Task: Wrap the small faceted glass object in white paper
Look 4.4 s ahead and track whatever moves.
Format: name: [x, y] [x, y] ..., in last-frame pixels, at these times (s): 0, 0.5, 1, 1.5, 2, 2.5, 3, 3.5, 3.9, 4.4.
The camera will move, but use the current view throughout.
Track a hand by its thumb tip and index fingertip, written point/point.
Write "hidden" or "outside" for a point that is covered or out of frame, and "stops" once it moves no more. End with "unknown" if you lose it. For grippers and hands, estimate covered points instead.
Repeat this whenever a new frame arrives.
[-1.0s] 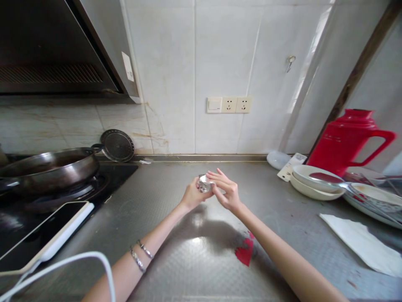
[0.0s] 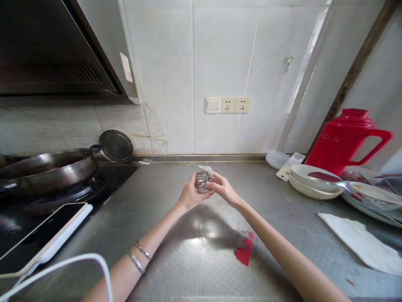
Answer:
small folded white paper: [207, 169] [209, 173] [208, 175] [203, 174] [204, 174] [204, 175] [202, 181] [199, 183] stops
left hand: [213, 193]/[204, 177] [213, 201]/[200, 169] [213, 197]/[203, 176] [211, 193]/[202, 175] [213, 195]/[205, 177] [212, 194]/[204, 176] [207, 196]/[202, 175] unknown
right hand: [206, 184]/[201, 170] [206, 176]/[202, 178] [209, 175]/[206, 180] [211, 181]/[204, 176] [210, 179]/[204, 174] [214, 180]/[204, 177] [211, 187]/[201, 183] [209, 190]/[198, 184] [208, 190]/[199, 184] [205, 193]/[197, 188]

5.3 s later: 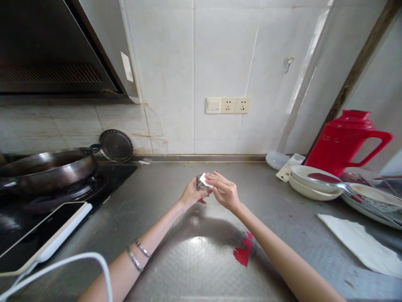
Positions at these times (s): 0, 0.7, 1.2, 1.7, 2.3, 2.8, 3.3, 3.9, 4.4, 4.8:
small folded white paper: [205, 180] [211, 170] [206, 173] [210, 177] [210, 179] [205, 176] [207, 177] [209, 175] [207, 176] [199, 181]
left hand: [213, 191]/[206, 180] [211, 187]/[205, 179] [212, 191]/[204, 179] [210, 206]/[200, 171] [210, 196]/[201, 173] [210, 200]/[203, 177] [211, 200]/[204, 178] [213, 200]/[204, 177] [213, 198]/[204, 177] [213, 199]/[206, 180]
right hand: [214, 186]/[204, 183] [216, 178]/[208, 172] [205, 186]/[202, 172] [208, 176]/[203, 179] [207, 177]/[206, 181] [210, 182]/[201, 177] [210, 180]/[202, 176] [213, 180]/[204, 175] [212, 181]/[203, 174] [208, 188]/[198, 183]

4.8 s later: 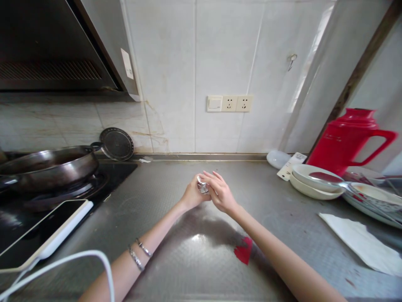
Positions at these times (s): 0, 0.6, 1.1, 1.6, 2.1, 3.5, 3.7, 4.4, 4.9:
small folded white paper: [200, 180] [210, 174] [210, 174] [201, 183] [200, 183] [208, 171] [212, 171] [211, 171] [205, 175]
left hand: [214, 197]/[207, 178] [216, 196]/[207, 178] [216, 194]/[209, 182] [214, 195]/[210, 184] [212, 189]/[205, 181] [213, 192]/[206, 176] [215, 201]/[201, 169] [215, 194]/[205, 179] [214, 195]/[206, 179]
right hand: [209, 186]/[199, 182] [214, 178]/[206, 174] [214, 179]/[206, 174] [211, 191]/[199, 184] [210, 191]/[199, 184] [206, 182]/[204, 170] [208, 178]/[204, 172] [213, 174]/[208, 177] [212, 182]/[203, 175]

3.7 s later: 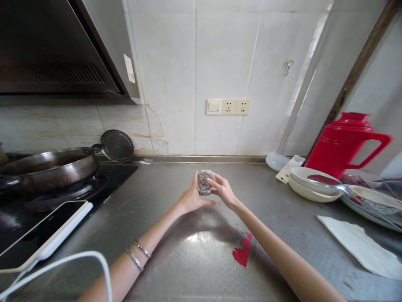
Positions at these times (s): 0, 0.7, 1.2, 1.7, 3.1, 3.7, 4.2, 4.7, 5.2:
small folded white paper: [210, 173] [210, 173] [203, 177] [203, 177] [203, 178] [208, 177] [203, 183] [203, 179] [209, 176]
left hand: [214, 203]/[200, 171] [214, 196]/[204, 181] [213, 197]/[205, 181] [212, 198]/[205, 180] [215, 198]/[208, 183] [215, 195]/[209, 184] [212, 193]/[206, 186] [213, 193]/[207, 185] [214, 190]/[209, 185]
right hand: [207, 180]/[203, 174] [212, 176]/[207, 179] [211, 184]/[202, 177] [211, 183]/[203, 178] [212, 185]/[202, 179] [215, 183]/[206, 179] [211, 191]/[201, 187] [212, 186]/[202, 180] [216, 183]/[207, 176]

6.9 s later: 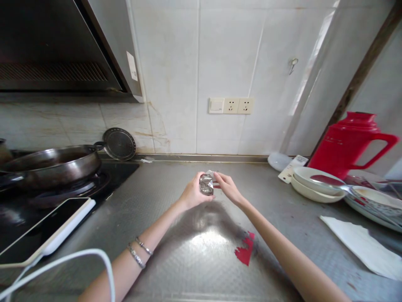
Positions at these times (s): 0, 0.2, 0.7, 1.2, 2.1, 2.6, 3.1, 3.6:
small faceted glass cup: [207, 185] [206, 186] [203, 185] [205, 187] [205, 185] [205, 184] [203, 187] [199, 192]
small folded white paper: [211, 174] [213, 171] [200, 187] [205, 184] [208, 180] [208, 177] [207, 176] [195, 182]
left hand: [215, 198]/[208, 175] [215, 199]/[208, 177] [212, 197]/[208, 179] [214, 199]/[209, 182] [215, 196]/[209, 181] [215, 191]/[210, 180] [198, 172]/[210, 184] [196, 177]/[207, 185]
right hand: [212, 175]/[208, 179] [215, 174]/[213, 180] [207, 195]/[197, 189] [212, 191]/[202, 186] [213, 188]/[203, 184] [213, 180]/[206, 178] [209, 180]/[202, 180] [201, 193]/[192, 182]

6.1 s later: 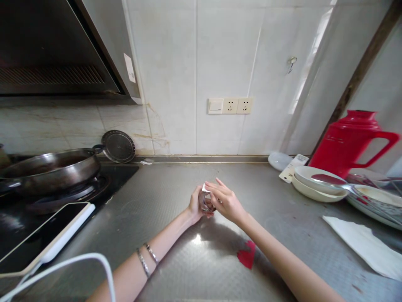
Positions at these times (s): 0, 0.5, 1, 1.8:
small faceted glass cup: [207, 201] [199, 187] [200, 196] [202, 191]
small folded white paper: [205, 188] [200, 195] [201, 191] [201, 197]
left hand: [203, 184]/[212, 200] [194, 181]/[203, 185] [198, 183]/[207, 189] [197, 182]/[205, 189]
right hand: [212, 195]/[203, 189] [208, 204]/[196, 198] [208, 201]/[198, 194] [209, 208]/[197, 202]

